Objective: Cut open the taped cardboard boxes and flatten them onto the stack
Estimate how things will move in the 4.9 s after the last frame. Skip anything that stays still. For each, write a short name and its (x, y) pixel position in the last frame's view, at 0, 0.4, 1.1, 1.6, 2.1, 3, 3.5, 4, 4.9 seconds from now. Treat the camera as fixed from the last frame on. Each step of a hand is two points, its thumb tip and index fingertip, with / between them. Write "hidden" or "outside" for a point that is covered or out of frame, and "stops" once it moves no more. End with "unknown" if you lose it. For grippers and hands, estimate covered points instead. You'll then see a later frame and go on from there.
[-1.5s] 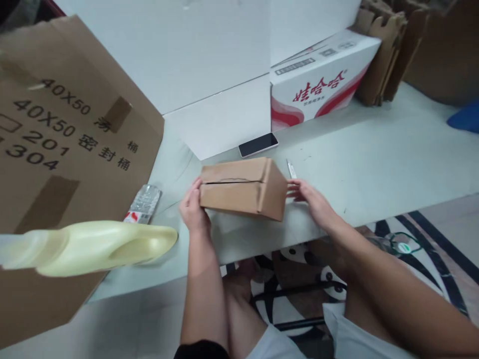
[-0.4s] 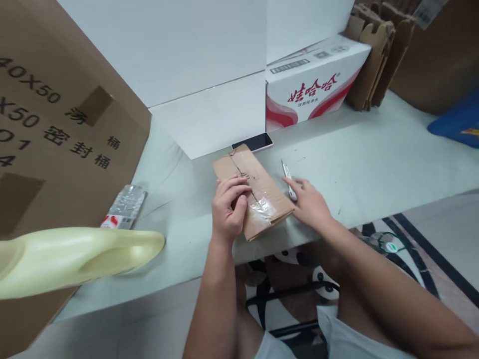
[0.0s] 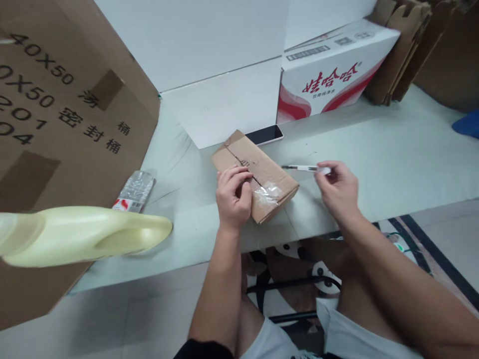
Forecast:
small brown taped cardboard box: (254, 177) (260, 171) (263, 169) (263, 170) (263, 168) (263, 169) (262, 169) (259, 169) (257, 168)
white utility knife: (308, 169) (338, 197) (309, 201) (314, 203) (330, 205) (335, 201) (342, 202) (375, 173) (337, 155)
left hand: (246, 182)/(254, 178) (253, 181)/(261, 173) (257, 177)/(267, 172) (256, 177)/(266, 172) (256, 177)/(266, 171) (254, 176)/(266, 170) (254, 176)/(265, 170) (251, 177)/(258, 167) (267, 193)/(259, 173)
right hand: (317, 172)/(315, 167) (361, 199)/(381, 180) (332, 228)/(330, 222) (337, 227)/(343, 216) (349, 222)/(366, 210) (362, 219)/(381, 204) (364, 220)/(385, 202) (419, 185)/(433, 169) (339, 172)/(330, 170)

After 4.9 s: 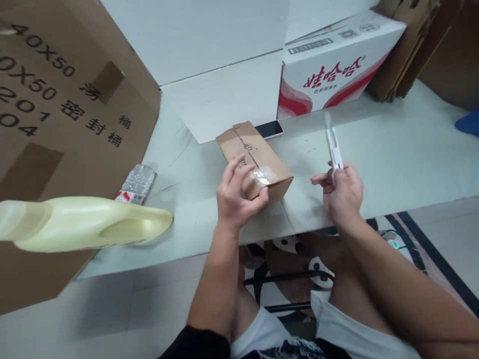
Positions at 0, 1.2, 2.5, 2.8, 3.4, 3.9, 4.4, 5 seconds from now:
small brown taped cardboard box: (254, 163) (250, 152) (265, 148) (265, 146) (238, 156) (268, 157) (278, 160) (269, 162)
white utility knife: (334, 152) (287, 195) (308, 194) (330, 198) (302, 162) hidden hidden hidden
left hand: (263, 188)/(256, 168) (264, 177)/(262, 176) (274, 179)/(271, 164) (272, 179)/(263, 156) (202, 172)/(208, 164) (234, 178)/(224, 173) (221, 173)/(206, 170) (254, 186)/(246, 180)
right hand: (335, 169)/(327, 166) (299, 211)/(283, 200) (305, 197)/(297, 197) (326, 202)/(318, 198) (299, 186)/(296, 179) (288, 188)/(288, 180) (302, 180)/(312, 165) (296, 180)/(300, 173)

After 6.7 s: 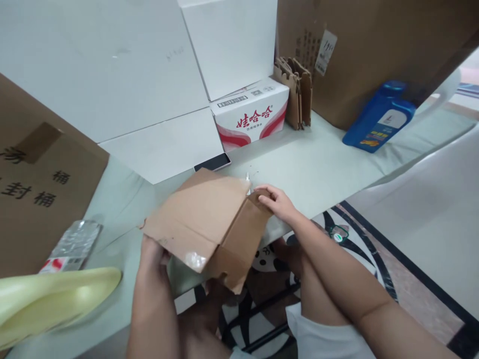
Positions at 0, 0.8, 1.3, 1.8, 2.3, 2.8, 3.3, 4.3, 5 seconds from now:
small brown taped cardboard box: (211, 225) (210, 190) (403, 97) (318, 84) (308, 109) stops
small brown taped cardboard box: hidden hidden hidden hidden hidden (86, 174) (86, 174) (195, 224) (214, 211)
white utility knife: (248, 183) (248, 183) (248, 183) (248, 183) (248, 183) (210, 211) (91, 203) (195, 234) (239, 241)
left hand: (160, 217)/(164, 217) (163, 213)/(163, 202) (172, 210)/(176, 206) (191, 201)/(192, 201) (189, 203)/(193, 202) (158, 223)/(166, 221) (107, 244)/(121, 242) (79, 262)/(68, 258) (151, 209)/(149, 196)
right hand: (257, 196)/(254, 193) (258, 199)/(262, 206) (389, 171)/(382, 189) (327, 107)/(331, 109) (298, 151)/(296, 143) (227, 217)/(227, 211) (110, 201)/(122, 203) (214, 229)/(219, 218) (251, 230)/(253, 229)

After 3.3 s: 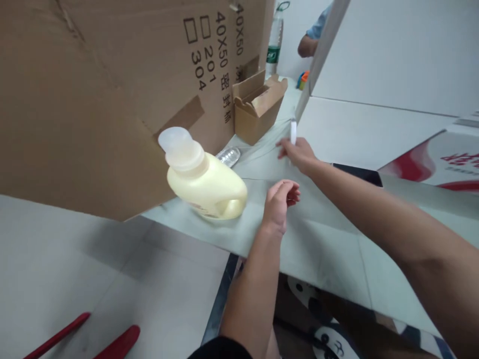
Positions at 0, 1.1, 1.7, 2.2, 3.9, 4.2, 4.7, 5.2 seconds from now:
small brown taped cardboard box: (259, 108) (346, 221) (403, 234) (402, 229) (469, 224) (398, 216) (388, 215) (395, 219)
white utility knife: (293, 138) outside outside outside outside outside outside outside
left hand: (292, 183)/(297, 188) (291, 187)/(281, 176) (354, 184)/(332, 165) unknown
right hand: (280, 142)/(279, 148) (429, 265)/(431, 254) outside (472, 265)/outside outside outside/(467, 251) outside outside

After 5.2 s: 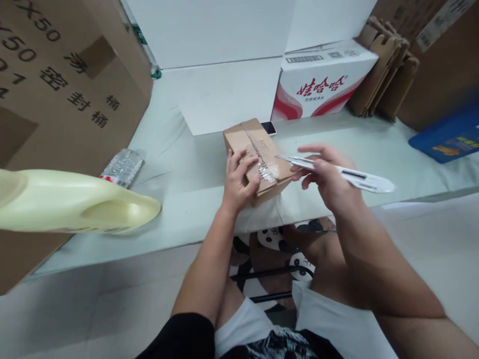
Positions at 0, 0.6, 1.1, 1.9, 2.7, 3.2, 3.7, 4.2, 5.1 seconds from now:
small brown taped cardboard box: (259, 161) (257, 158) (257, 157) (264, 158) (267, 160) (244, 151) (251, 147) (261, 150) (264, 165)
white utility knife: (341, 174) (314, 189) (307, 196) (318, 203) (299, 168) (306, 169) stops
left hand: (260, 175)/(258, 161) (259, 175)/(259, 162) (260, 174)/(259, 163) (263, 173)/(262, 162) (273, 181)/(274, 162) (212, 151)/(203, 131) (224, 168)/(227, 161) (244, 172)/(236, 159) (249, 186)/(244, 171)
right hand: (308, 160)/(299, 158) (280, 176)/(277, 175) (277, 181)/(276, 179) (289, 186)/(288, 189) (304, 178)/(303, 163) (283, 188)/(275, 184) unknown

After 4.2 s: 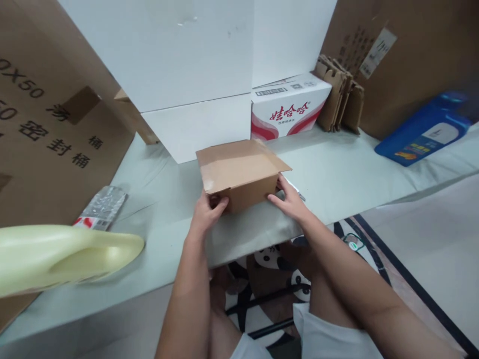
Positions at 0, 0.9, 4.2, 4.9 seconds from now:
small brown taped cardboard box: (242, 175) (246, 189) (367, 85) (358, 98)
left hand: (227, 199)/(219, 186) (231, 213)/(226, 198) (236, 185)/(234, 190) (238, 185)/(234, 194)
right hand: (266, 196)/(270, 170) (284, 183)/(276, 176) (378, 98)/(379, 97) (344, 125)/(362, 113)

